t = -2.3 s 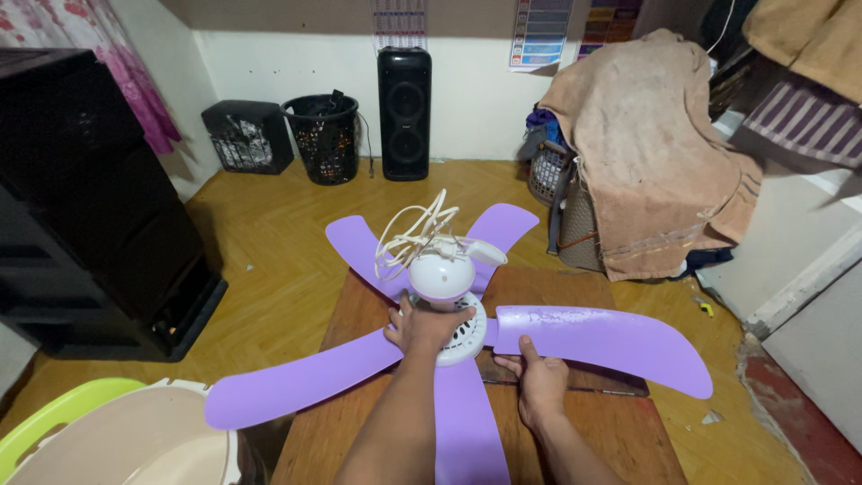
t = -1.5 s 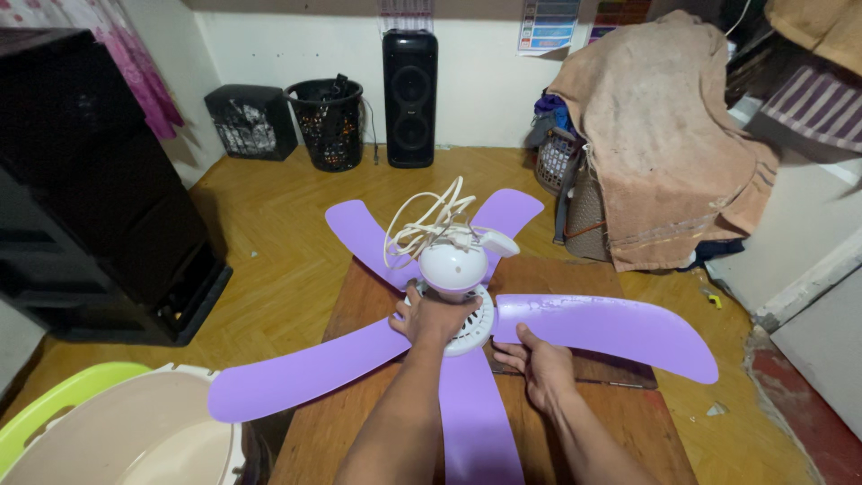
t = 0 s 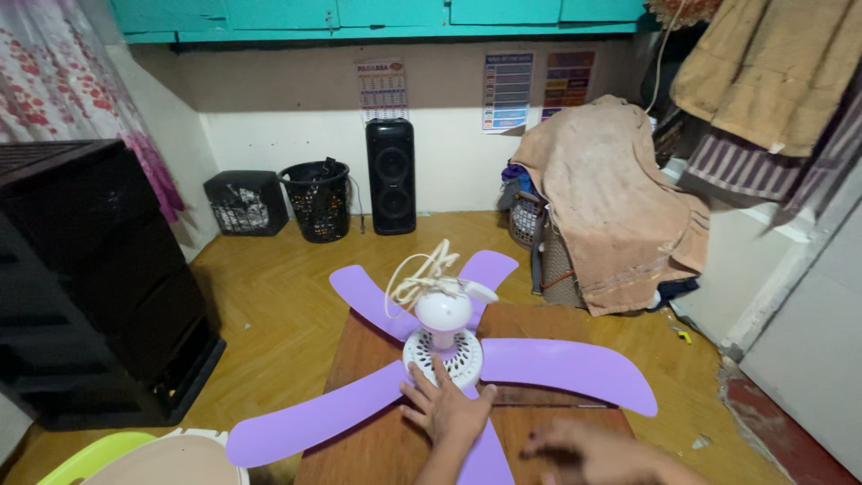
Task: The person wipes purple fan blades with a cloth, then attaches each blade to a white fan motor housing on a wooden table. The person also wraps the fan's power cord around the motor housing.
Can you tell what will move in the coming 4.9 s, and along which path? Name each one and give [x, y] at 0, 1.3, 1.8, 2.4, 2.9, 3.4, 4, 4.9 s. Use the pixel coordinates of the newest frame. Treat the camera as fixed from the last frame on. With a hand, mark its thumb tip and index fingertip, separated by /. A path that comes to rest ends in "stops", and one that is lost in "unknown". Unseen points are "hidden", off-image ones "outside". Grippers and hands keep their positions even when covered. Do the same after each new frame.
white fan with purple blades and cord: [443, 339] [443, 332] [445, 344] [442, 344] [445, 350] [454, 350] stops
off-white wiping cloth: hidden [512, 381] [512, 376] [539, 367] [582, 395] [610, 412] [665, 343] [531, 382]
left hand: [492, 392]/[431, 354] [458, 350]/[410, 318] [463, 349]/[434, 327] [459, 350]/[434, 334] [460, 353]/[433, 332] [472, 354]/[441, 333] stops
right hand: [552, 472]/[532, 450] [502, 356]/[518, 326] [484, 371]/[495, 342] [526, 354]/[526, 331] [570, 383]/[569, 357] [617, 390]/[624, 371] [698, 328]/[706, 316] [501, 382]/[540, 352]

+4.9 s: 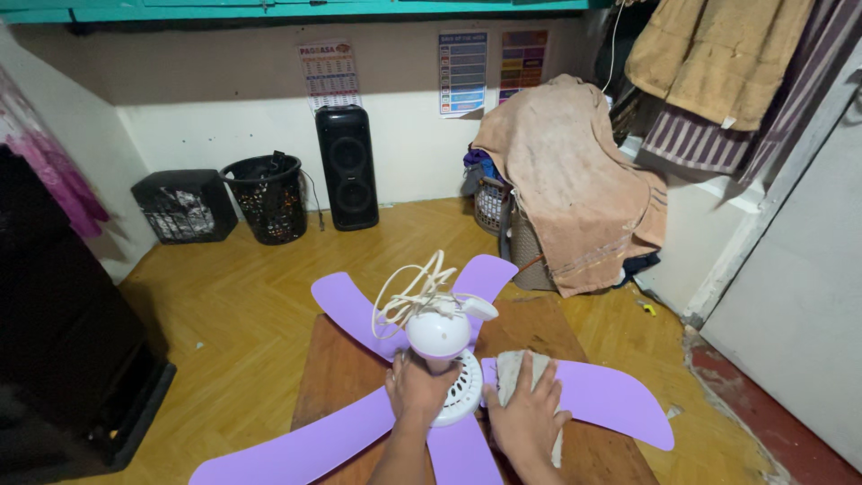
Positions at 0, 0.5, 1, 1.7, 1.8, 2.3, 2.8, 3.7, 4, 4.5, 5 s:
off-white wiping cloth: [527, 384] [605, 389] [574, 373] [588, 363] [593, 365] [522, 380] [623, 432] [580, 434] [571, 431] [535, 443] [507, 436]
right hand: [495, 387]/[532, 351] [594, 406]/[605, 365] [566, 380]/[570, 351] [591, 367]/[602, 342] [594, 369]/[606, 344] [517, 390]/[526, 360] [626, 420]/[616, 400] [597, 414]/[554, 401] [590, 417]/[576, 409] [542, 461]/[557, 438] [494, 447]/[494, 404]

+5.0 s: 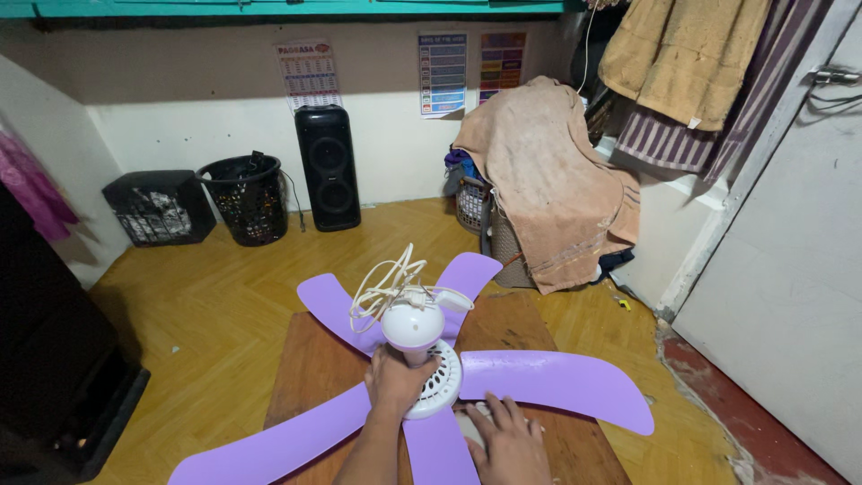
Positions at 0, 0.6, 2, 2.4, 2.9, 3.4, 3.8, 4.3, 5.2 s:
white fan with purple blades and cord: [416, 354] [416, 354] [421, 354] [414, 352] [412, 355] [413, 354] [415, 354] [412, 354] [414, 328]
off-white wiping cloth: [482, 431] [486, 426] [591, 386] [528, 387] [561, 419] [498, 422] [552, 414] [495, 451] [399, 372]
left hand: [440, 363]/[406, 344] [440, 363]/[406, 344] [435, 363]/[399, 339] [437, 358]/[401, 342] [436, 360]/[394, 342] [437, 360]/[395, 341] [438, 362]/[397, 344] [435, 361]/[391, 349] [386, 375]/[388, 366]
right hand: [470, 442]/[470, 400] [475, 450]/[484, 413] [583, 381]/[590, 366] [522, 390]/[522, 366] [561, 433]/[560, 405] [497, 433]/[495, 399] [545, 410]/[549, 386] [511, 471]/[492, 447] [403, 387]/[395, 361]

